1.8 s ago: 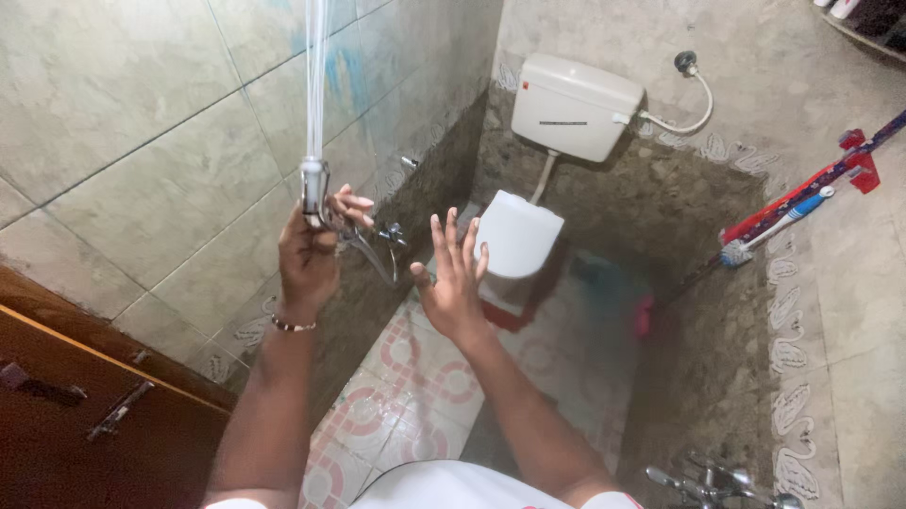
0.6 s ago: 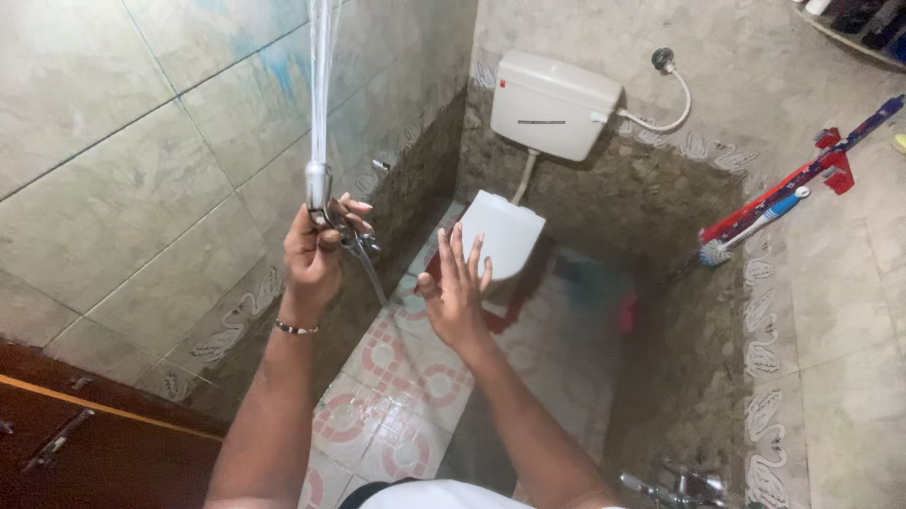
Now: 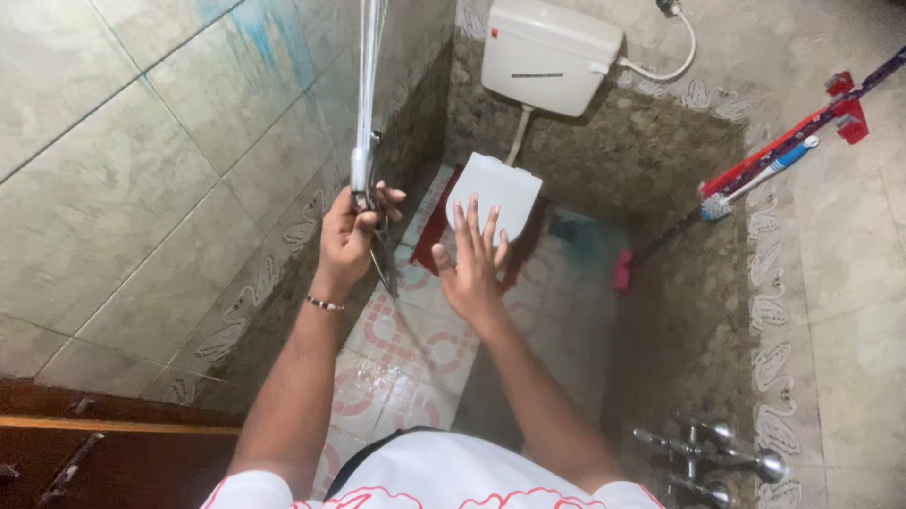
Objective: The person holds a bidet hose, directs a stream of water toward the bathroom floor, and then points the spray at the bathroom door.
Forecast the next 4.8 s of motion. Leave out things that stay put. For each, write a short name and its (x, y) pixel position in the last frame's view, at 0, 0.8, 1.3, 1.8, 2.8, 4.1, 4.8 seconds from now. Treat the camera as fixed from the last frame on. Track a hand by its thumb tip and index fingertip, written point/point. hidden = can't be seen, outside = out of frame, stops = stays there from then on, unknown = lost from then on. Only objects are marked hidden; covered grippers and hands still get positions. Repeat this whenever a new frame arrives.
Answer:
chrome bidet sprayer with hose: (362, 187) (346, 187) (347, 188) (356, 192) (370, 213) (357, 202) (324, 250)
left hand: (370, 213)/(381, 189) (359, 224)/(367, 180) (359, 224)/(369, 181) (365, 221)/(377, 189) (378, 228)/(389, 222) (363, 216)/(375, 205) (328, 268)/(343, 251)
right hand: (435, 248)/(455, 202) (425, 255)/(447, 209) (424, 252)/(445, 206) (422, 255)/(443, 209) (416, 225)/(436, 178) (419, 229)/(438, 189) (413, 236)/(429, 195)

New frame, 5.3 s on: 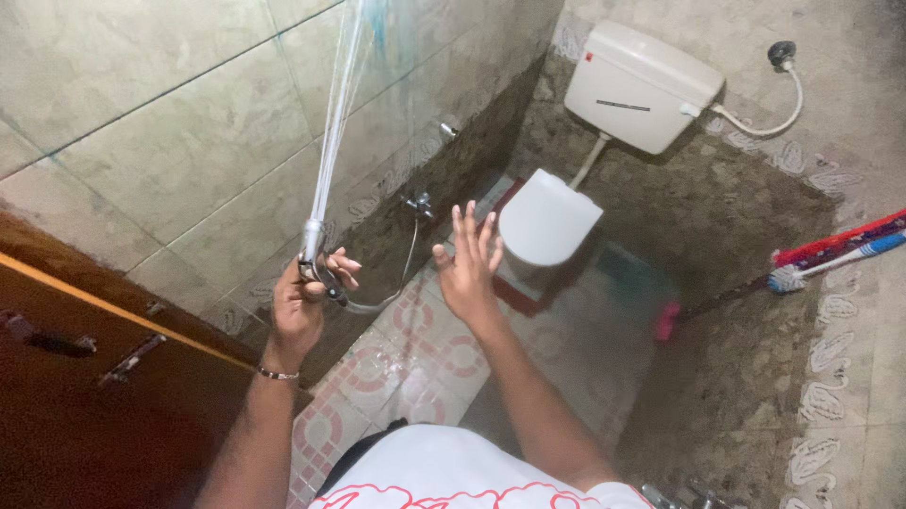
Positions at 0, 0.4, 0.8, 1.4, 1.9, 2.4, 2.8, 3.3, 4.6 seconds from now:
chrome bidet sprayer with hose: (313, 260) (240, 302) (187, 274) (192, 246) (208, 206) (247, 252) (184, 268) (179, 267) (285, 309)
left hand: (315, 288)/(336, 264) (239, 320)/(268, 303) (189, 312)/(223, 278) (197, 285)/(230, 250) (229, 242)/(247, 211) (244, 279)/(267, 255) (189, 304)/(216, 273) (176, 296)/(211, 273) (279, 328)/(302, 316)
right hand: (436, 248)/(456, 208) (422, 263)/(441, 225) (426, 264)/(444, 228) (433, 272)/(452, 237) (438, 276)/(458, 241) (443, 290)/(461, 259) (433, 295)/(449, 263) (432, 295)/(448, 264) (406, 288)/(423, 251)

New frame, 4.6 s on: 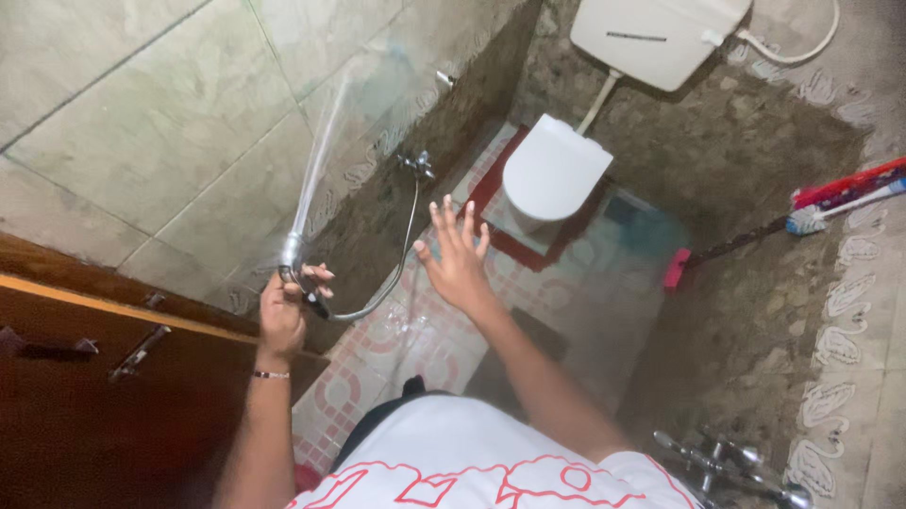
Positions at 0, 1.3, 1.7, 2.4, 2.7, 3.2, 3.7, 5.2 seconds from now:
chrome bidet sprayer with hose: (293, 267) (239, 271) (163, 229) (250, 257) (231, 281) (256, 279) (279, 289) (564, 321)
left hand: (288, 288)/(312, 274) (243, 305)/(270, 271) (173, 278)/(208, 222) (244, 285)/(278, 260) (225, 308)/(259, 282) (251, 307)/(279, 287) (273, 314)/(306, 299) (553, 340)/(558, 324)
right hand: (419, 245)/(436, 204) (411, 252)/(426, 213) (421, 257)/(437, 220) (427, 267)/(445, 231) (423, 271)/(441, 237) (425, 274)/(442, 243) (424, 274)/(441, 244) (535, 301)/(572, 277)

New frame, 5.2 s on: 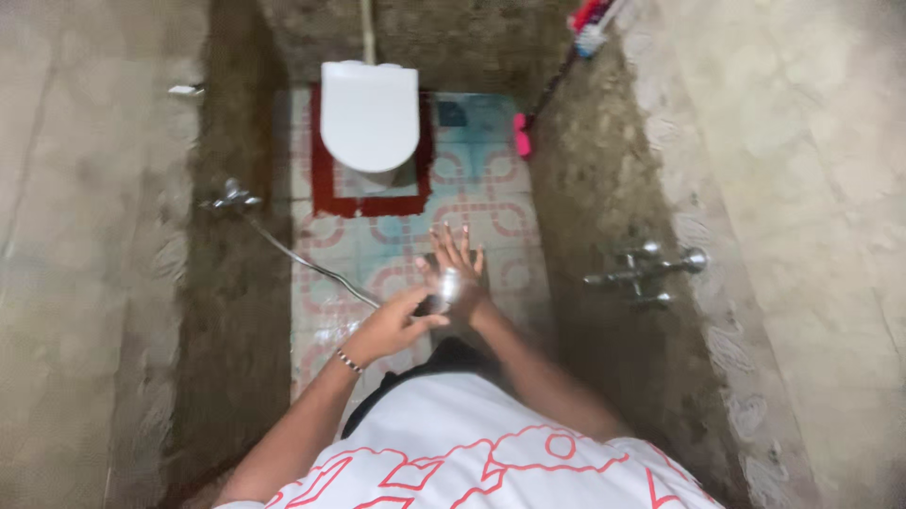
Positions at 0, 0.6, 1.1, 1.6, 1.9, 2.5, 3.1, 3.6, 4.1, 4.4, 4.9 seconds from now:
chrome bidet sprayer with hose: (442, 294) (512, 244) (522, 243) (539, 244) (556, 236) (542, 216) (568, 203) (535, 234) (541, 248) (542, 255) (532, 257)
left hand: (442, 323)/(440, 298) (498, 267)/(494, 243) (499, 257)/(503, 233) (514, 255)/(524, 235) (524, 251)/(539, 226) (520, 234)/(524, 218) (550, 219)/(556, 201) (520, 251)/(520, 242) (528, 261)/(528, 252) (528, 267)/(528, 260) (522, 267)/(518, 260)
right hand: (413, 282)/(431, 231) (514, 204)/(546, 189) (534, 188)/(565, 180) (493, 189)/(539, 167) (504, 187)/(542, 177) (567, 150)/(618, 150) (549, 163)/(613, 166) (511, 229)/(558, 226) (519, 238)/(562, 244) (529, 248)/(570, 253) (531, 248)/(575, 258)

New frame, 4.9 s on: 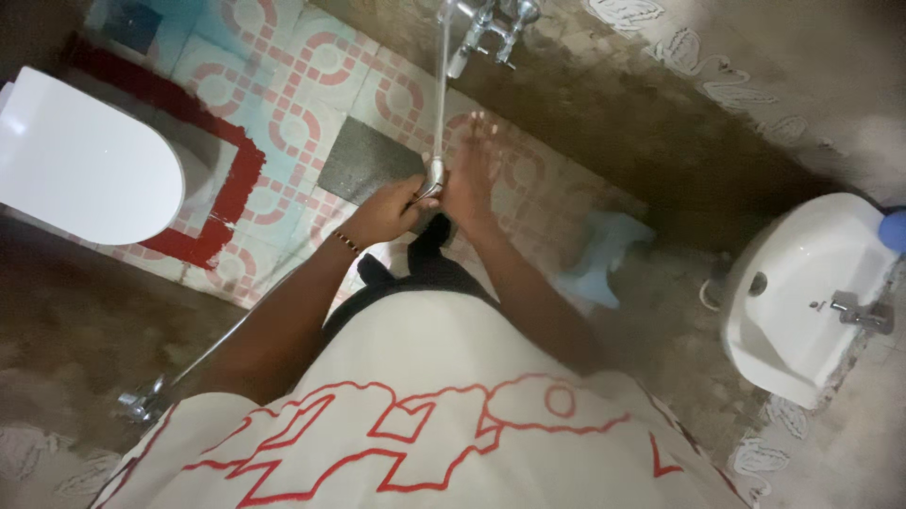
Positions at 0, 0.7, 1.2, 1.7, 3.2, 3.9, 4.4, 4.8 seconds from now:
chrome bidet sprayer with hose: (432, 181) (432, 183) (445, 184) (455, 174) (438, 188) (451, 196) (466, 202) (439, 222)
left hand: (433, 204)/(424, 196) (430, 203)/(423, 196) (445, 206)/(434, 198) (455, 200)/(449, 189) (441, 209)/(432, 198) (455, 218)/(446, 206) (469, 219)/(462, 206) (442, 242)/(431, 229)
right hand: (425, 160)/(472, 120) (419, 167)/(474, 118) (434, 161)/(487, 120) (449, 145)/(510, 101) (429, 172)/(462, 123) (441, 185)/(476, 131) (455, 193)/(490, 143) (427, 226)/(454, 161)

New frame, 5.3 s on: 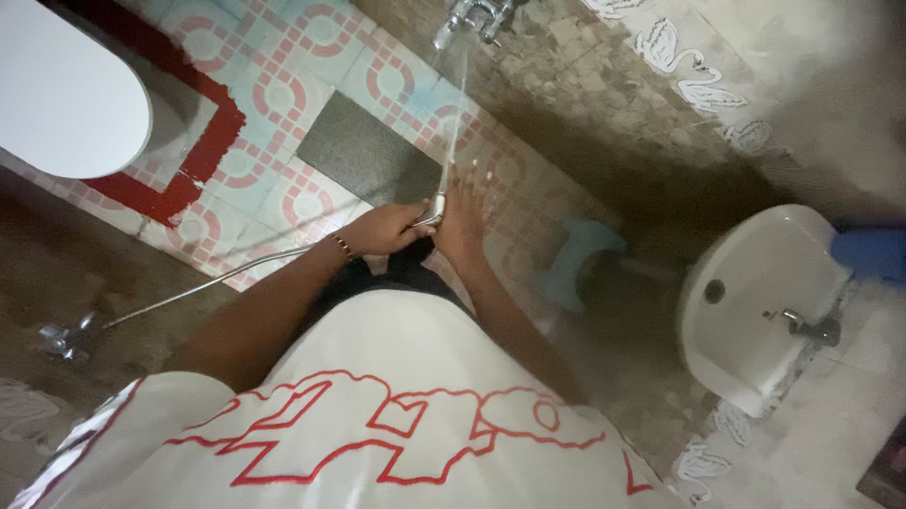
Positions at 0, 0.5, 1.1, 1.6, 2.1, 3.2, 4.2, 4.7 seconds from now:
chrome bidet sprayer with hose: (435, 212) (467, 230) (448, 245) (512, 241) (550, 268) (482, 215) (427, 296) (345, 185)
left hand: (430, 230)/(425, 216) (464, 246)/(459, 236) (449, 259)/(436, 255) (493, 268)/(492, 245) (514, 310)/(521, 265) (470, 266)/(463, 228) (413, 354)/(397, 279) (353, 245)/(320, 177)
right hand: (425, 206)/(455, 164) (456, 229)/(481, 198) (442, 247)/(472, 207) (511, 209)/(563, 187) (559, 227)/(638, 206) (496, 176)/(598, 147) (461, 146)/(509, 109) (409, 53)/outside

